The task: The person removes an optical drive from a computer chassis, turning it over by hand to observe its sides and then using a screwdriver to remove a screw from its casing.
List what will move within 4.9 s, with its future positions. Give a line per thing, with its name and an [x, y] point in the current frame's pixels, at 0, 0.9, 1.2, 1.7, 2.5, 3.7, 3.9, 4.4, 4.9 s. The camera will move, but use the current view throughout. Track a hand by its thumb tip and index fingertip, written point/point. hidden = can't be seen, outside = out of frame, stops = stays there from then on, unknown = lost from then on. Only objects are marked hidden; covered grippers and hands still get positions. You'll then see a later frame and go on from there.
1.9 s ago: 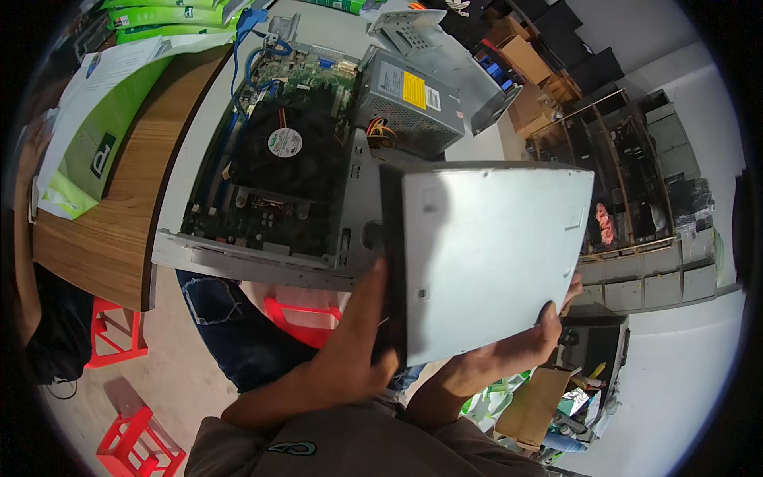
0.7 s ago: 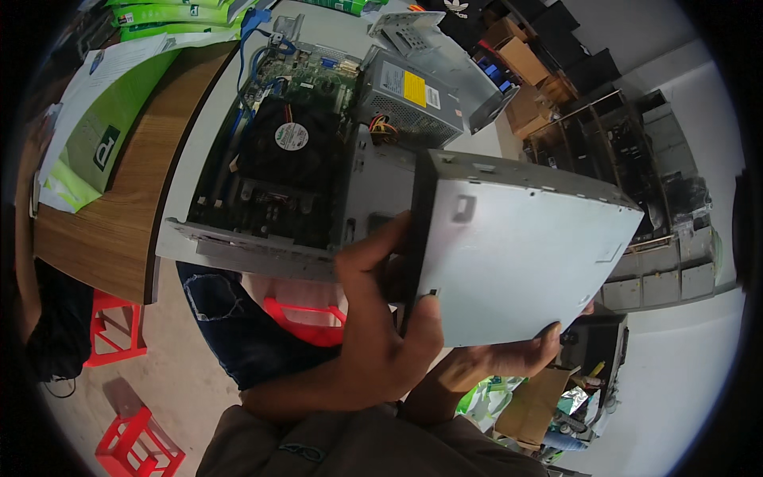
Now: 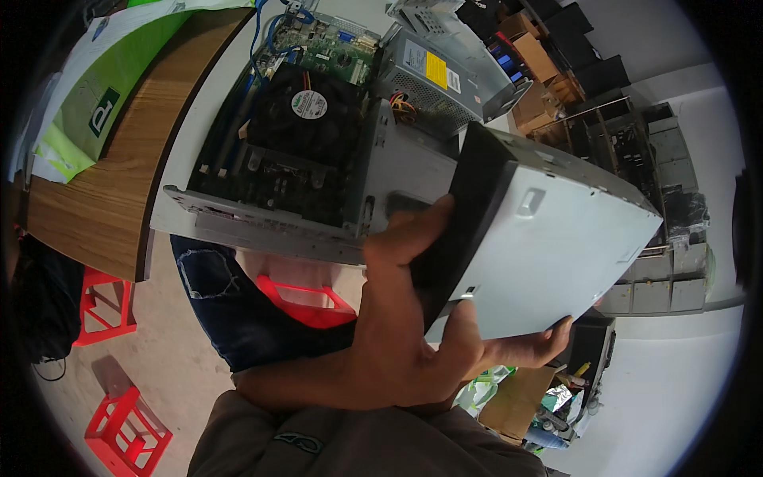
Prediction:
silver optical drive with black front bezel: [533, 238] [526, 222] [526, 223] [540, 250] [535, 253] [543, 253] [546, 270] [554, 274] [573, 279]
left hand: [494, 318]/[439, 204] [429, 272]/[345, 174] [440, 273]/[395, 189] [442, 274]/[436, 221] [451, 298]/[428, 200] [537, 311]/[589, 272] [540, 331]/[598, 284] [511, 396]/[591, 263] [527, 376]/[603, 278]
right hand: [561, 318]/[567, 289] [554, 294]/[581, 235] [548, 287]/[581, 236] [534, 288]/[572, 246] [554, 309]/[571, 247] [553, 282]/[546, 236] [553, 282]/[545, 233] [536, 261]/[518, 219] [535, 270]/[533, 234]

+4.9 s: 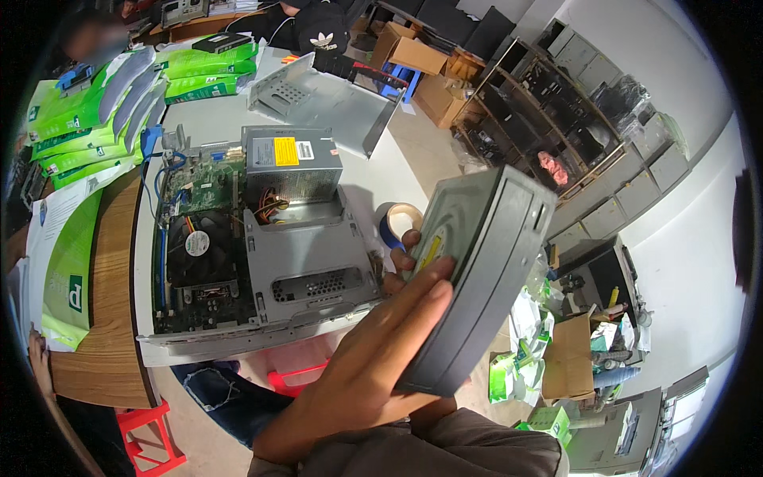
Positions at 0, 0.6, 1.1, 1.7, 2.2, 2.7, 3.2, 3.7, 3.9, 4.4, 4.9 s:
silver optical drive with black front bezel: [471, 268] [408, 218] [395, 222] [375, 196] [356, 178] [371, 173] [385, 168] [395, 164] [394, 169] [396, 175] [390, 169]
left hand: [455, 380]/[443, 276] [436, 308]/[373, 207] [417, 282]/[351, 185] [308, 196]/[332, 190] [293, 195]/[327, 188] [315, 197]/[340, 191] [306, 193]/[360, 197] [309, 196]/[366, 207] [318, 194]/[361, 210] [323, 194]/[360, 206] [317, 197]/[350, 201]
right hand: [451, 272]/[426, 245] [454, 277]/[415, 251] [451, 279]/[412, 260] [445, 281]/[387, 257] [469, 318]/[499, 240] [425, 224]/[497, 128] [444, 157]/[497, 92] [437, 127]/[500, 83] [360, 212]/[499, 81] [457, 127]/[515, 96] [391, 179]/[477, 83]

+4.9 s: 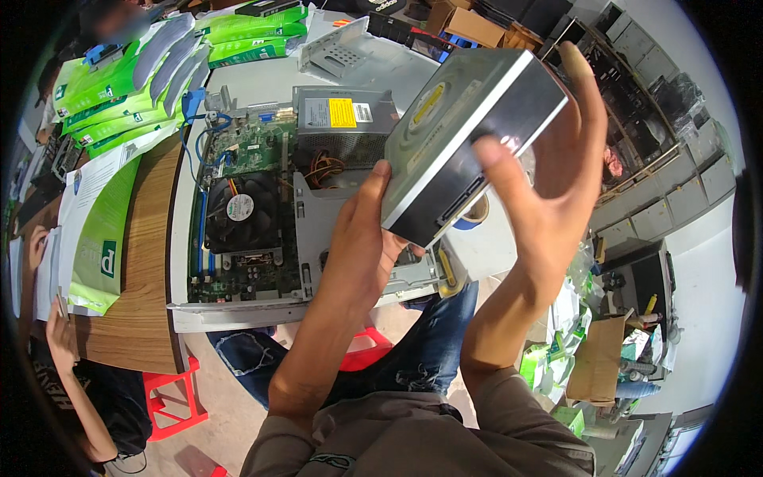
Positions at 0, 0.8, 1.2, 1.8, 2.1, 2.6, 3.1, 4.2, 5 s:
silver optical drive with black front bezel: [465, 137] [464, 132] [459, 131] [454, 117] [460, 120] [475, 131] [464, 152] [455, 169] [471, 168]
left hand: [378, 163]/[413, 170] [381, 167]/[412, 167] [397, 171]/[406, 149] [421, 195]/[360, 128] [426, 199]/[362, 125] [442, 217]/[370, 130] [419, 201]/[376, 141] [367, 185]/[372, 146] [410, 244]/[375, 162]
right hand: [472, 148]/[565, 52] [397, 246]/[588, 93] [570, 129]/[603, 110] [545, 149]/[560, 124] [549, 159]/[560, 133] [553, 171]/[563, 143] [556, 173]/[564, 149] [463, 205]/[525, 150] [551, 199]/[576, 137]

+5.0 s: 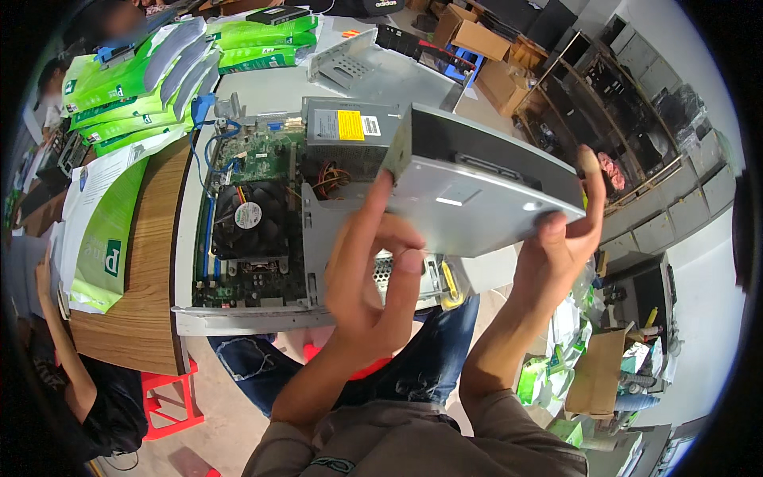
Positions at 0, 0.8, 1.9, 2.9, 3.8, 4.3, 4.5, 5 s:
silver optical drive with black front bezel: [477, 185] [456, 189] [450, 277] [455, 274] [463, 276] [466, 282] [466, 283] [451, 282]
left hand: [416, 257]/[385, 177] [401, 246]/[384, 177] [428, 335]/[397, 326] [448, 327]/[400, 243] [452, 339]/[400, 272] [442, 347]/[378, 290] [442, 350]/[373, 294] [451, 343]/[365, 261]
right hand: [553, 215]/[579, 153] [553, 157]/[553, 139] [563, 285]/[614, 183] [537, 302]/[603, 180] [528, 319]/[615, 201] [523, 336]/[621, 225] [521, 336]/[622, 234] [578, 323]/[606, 218]

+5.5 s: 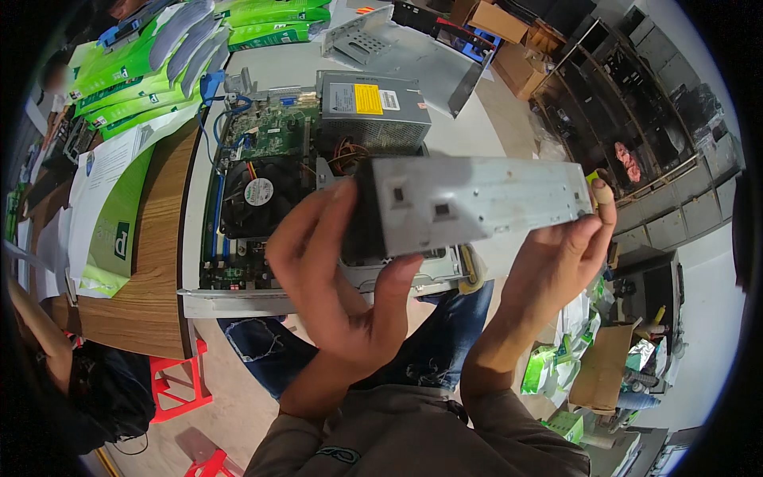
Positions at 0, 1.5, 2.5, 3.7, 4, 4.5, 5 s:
silver optical drive with black front bezel: [467, 205] [431, 238] [420, 172] [442, 217] [429, 174] [435, 165] [434, 144]
left hand: [417, 262]/[334, 191] [349, 127]/[348, 94] [285, 30]/[348, 53] [344, 76]/[424, 103] [327, 39]/[391, 92] [408, 109]/[428, 113] [383, 150]/[427, 120]
right hand: [599, 224]/[600, 185] [523, 174]/[514, 99] [510, 92]/[472, 70] [484, 107]/[454, 110] [543, 97]/[523, 78] [510, 166]/[546, 137] [538, 153]/[550, 117]

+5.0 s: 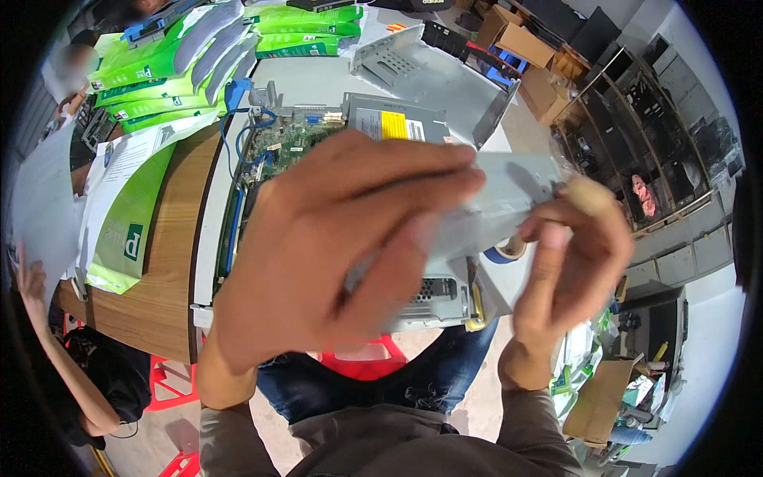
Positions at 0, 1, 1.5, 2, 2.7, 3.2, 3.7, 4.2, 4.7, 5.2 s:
silver optical drive with black front bezel: [459, 209] [451, 197] [468, 199] [469, 200] [468, 198] [467, 207] [439, 219] [448, 214] [485, 221] [519, 221]
left hand: [410, 225]/[454, 181] [393, 241]/[460, 161] [400, 247]/[446, 173] [401, 247]/[434, 184] [379, 247]/[450, 174] [386, 237]/[458, 172] [364, 247]/[405, 153] [368, 260]/[332, 153] [421, 349]/[412, 187] [436, 316]/[409, 157]
right hand: [559, 219]/[576, 185] [560, 218]/[577, 193] [558, 216]/[573, 192] [552, 213]/[572, 182] [534, 240]/[549, 194] [544, 229]/[558, 195] [537, 215]/[560, 191] [555, 178]/[538, 139] [595, 189]/[542, 161] [626, 236]/[594, 189]

